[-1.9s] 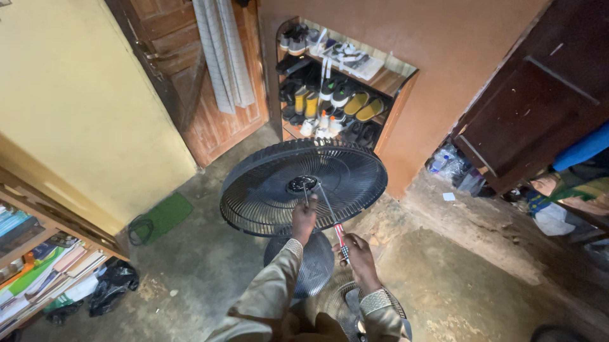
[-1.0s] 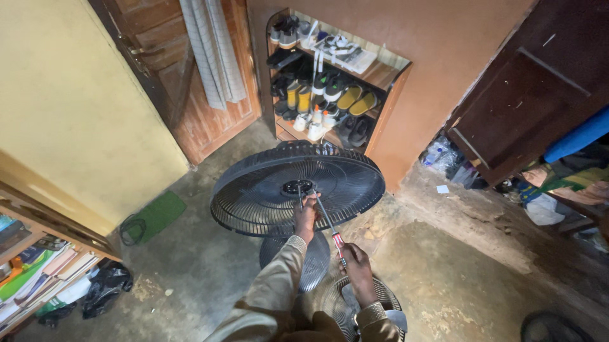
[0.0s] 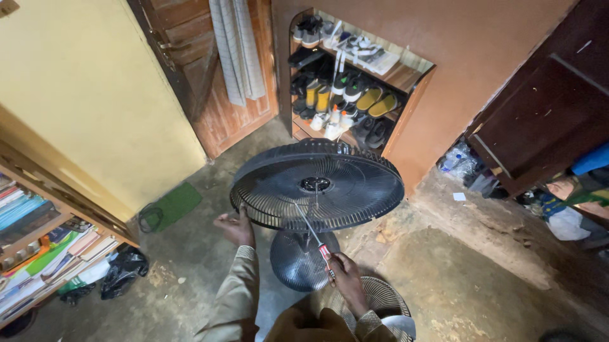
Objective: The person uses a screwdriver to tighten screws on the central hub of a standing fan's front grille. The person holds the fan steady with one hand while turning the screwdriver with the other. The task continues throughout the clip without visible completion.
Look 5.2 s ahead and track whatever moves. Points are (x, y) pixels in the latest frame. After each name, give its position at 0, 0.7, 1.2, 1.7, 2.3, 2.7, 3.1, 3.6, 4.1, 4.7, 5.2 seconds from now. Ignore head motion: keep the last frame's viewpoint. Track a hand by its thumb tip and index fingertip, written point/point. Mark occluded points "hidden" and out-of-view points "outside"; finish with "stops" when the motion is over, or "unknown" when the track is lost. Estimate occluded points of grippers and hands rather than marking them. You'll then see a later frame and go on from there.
screwdriver with stars-and-stripes handle: (319, 242) (320, 235) (319, 236) (319, 234) (319, 234) (318, 234) (317, 232) stops
left hand: (244, 205)/(227, 214) (248, 207)/(248, 215) (243, 206)/(244, 213) (244, 206)/(245, 215) (247, 208)/(247, 214) (247, 208)/(247, 215) (244, 206)/(243, 215) (241, 204)/(240, 211) (240, 202)/(238, 208) (239, 201)/(237, 204) (243, 205)/(243, 213)
right hand: (329, 260)/(325, 259) (326, 250)/(324, 253) (326, 252)/(323, 253) (324, 249)/(322, 251) (323, 247)/(322, 252) (323, 247)/(321, 249) stops

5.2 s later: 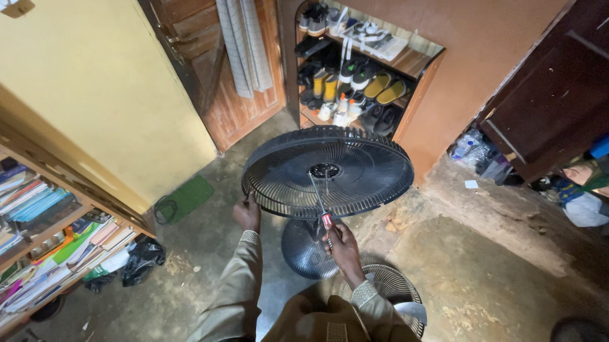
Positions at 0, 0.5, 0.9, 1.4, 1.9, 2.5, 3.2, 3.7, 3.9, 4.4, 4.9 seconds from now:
left hand: (252, 192)/(253, 200) (255, 193)/(253, 200) (256, 193)/(255, 204) (256, 194)/(255, 205) (257, 195)/(256, 204) (293, 203)/(301, 203) (322, 183)/(331, 190) (326, 184)/(334, 191) stops
right hand: (329, 227)/(327, 230) (327, 228)/(326, 231) (327, 226)/(325, 230) (327, 227)/(324, 229) (317, 223)/(325, 222) (322, 223)/(324, 223) (316, 221)/(326, 217) (311, 228)/(316, 231) (326, 221)/(312, 230) (320, 224)/(309, 228) (318, 222)/(306, 226)

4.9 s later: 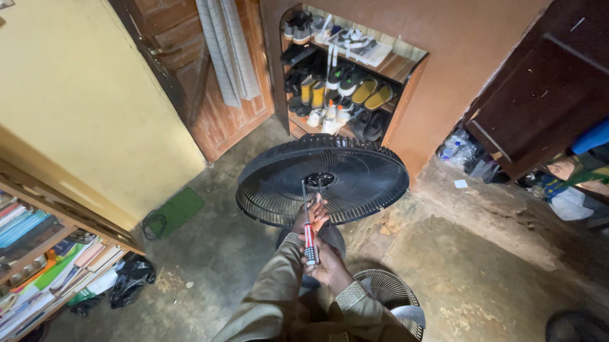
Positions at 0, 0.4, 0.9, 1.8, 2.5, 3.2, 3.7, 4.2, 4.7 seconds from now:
left hand: (319, 198)/(323, 201) (317, 197)/(324, 202) (315, 198)/(322, 204) (294, 219)/(306, 229) (311, 220)/(303, 229) (303, 217)/(303, 217) (300, 213)/(308, 218) (305, 210)/(299, 218) (306, 214)/(305, 218)
right hand: (313, 233)/(302, 238) (316, 234)/(302, 240) (315, 235)/(302, 240) (317, 236)/(302, 241) (300, 242)/(302, 242) (296, 247)/(309, 240) (310, 231)/(299, 239) (300, 240)/(299, 243) (301, 237)/(306, 238)

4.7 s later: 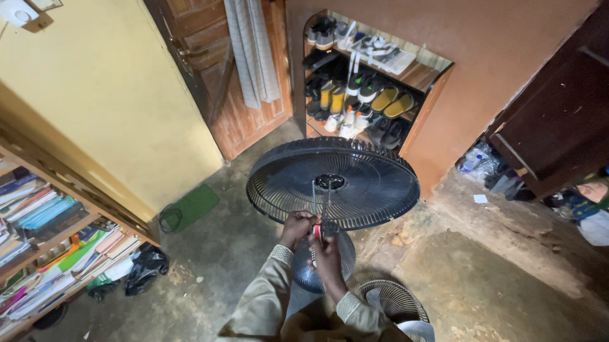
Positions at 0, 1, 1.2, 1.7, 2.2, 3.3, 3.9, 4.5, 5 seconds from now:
left hand: (319, 216)/(317, 219) (317, 213)/(318, 221) (316, 212)/(324, 220) (315, 214)/(315, 219) (314, 211)/(316, 214) (316, 207)/(315, 214) (314, 206)/(316, 212) (313, 205)/(309, 212) (320, 203)/(311, 212)
right hand: (312, 238)/(317, 239) (309, 241)/(317, 237) (326, 230)/(317, 238) (310, 241)/(313, 234) (306, 239)/(312, 240) (310, 234)/(314, 236) (301, 239)/(308, 239) (308, 233)/(307, 235) (320, 230)/(312, 234)

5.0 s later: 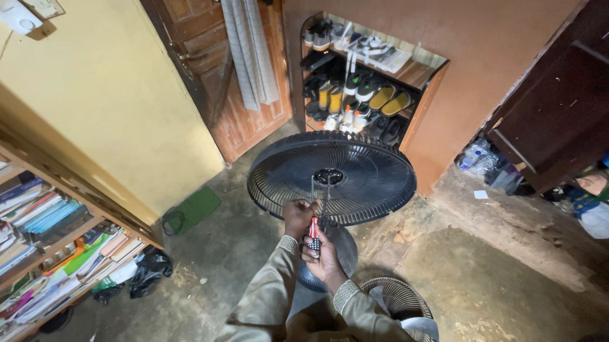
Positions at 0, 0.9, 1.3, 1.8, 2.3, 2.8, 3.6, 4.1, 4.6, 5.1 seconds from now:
screwdriver with stars-and-stripes handle: (314, 217) (321, 245) (357, 232) (357, 235) (369, 246) (369, 251) (367, 250) (365, 246) (369, 239) (363, 231)
left hand: (318, 201)/(310, 210) (309, 226)/(315, 216) (332, 230)/(339, 232) (349, 236)/(346, 246) (331, 223)/(336, 223) (326, 208)/(329, 211) (331, 207)/(327, 214) (331, 203)/(331, 209) (322, 195)/(324, 206) (331, 198)/(338, 209)
right hand: (319, 227)/(311, 232) (315, 263)/(315, 250) (347, 245)/(351, 242) (350, 248)/(356, 242) (370, 265)/(371, 252) (372, 268)/(378, 254) (374, 263)/(376, 246) (372, 264)/(375, 246) (371, 256)/(376, 244) (364, 246)/(368, 235)

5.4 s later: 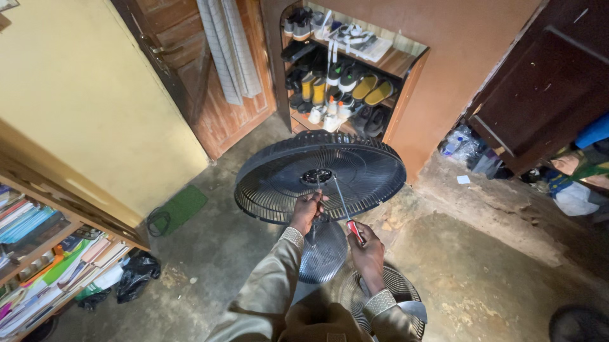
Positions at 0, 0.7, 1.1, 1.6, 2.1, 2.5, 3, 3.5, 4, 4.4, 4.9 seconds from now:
screwdriver with stars-and-stripes handle: (349, 219) (352, 212) (351, 209) (349, 214) (358, 202) (352, 209) (355, 207) (356, 206) (363, 199) stops
right hand: (350, 235)/(354, 223) (355, 225)/(358, 209) (355, 222)/(366, 213) (346, 226)/(357, 224) (366, 218)/(366, 203) (362, 223)/(357, 222) (371, 217)/(365, 216) (371, 215)/(369, 214) (375, 213)/(381, 205) (374, 206)/(377, 205) (373, 217)/(377, 207)

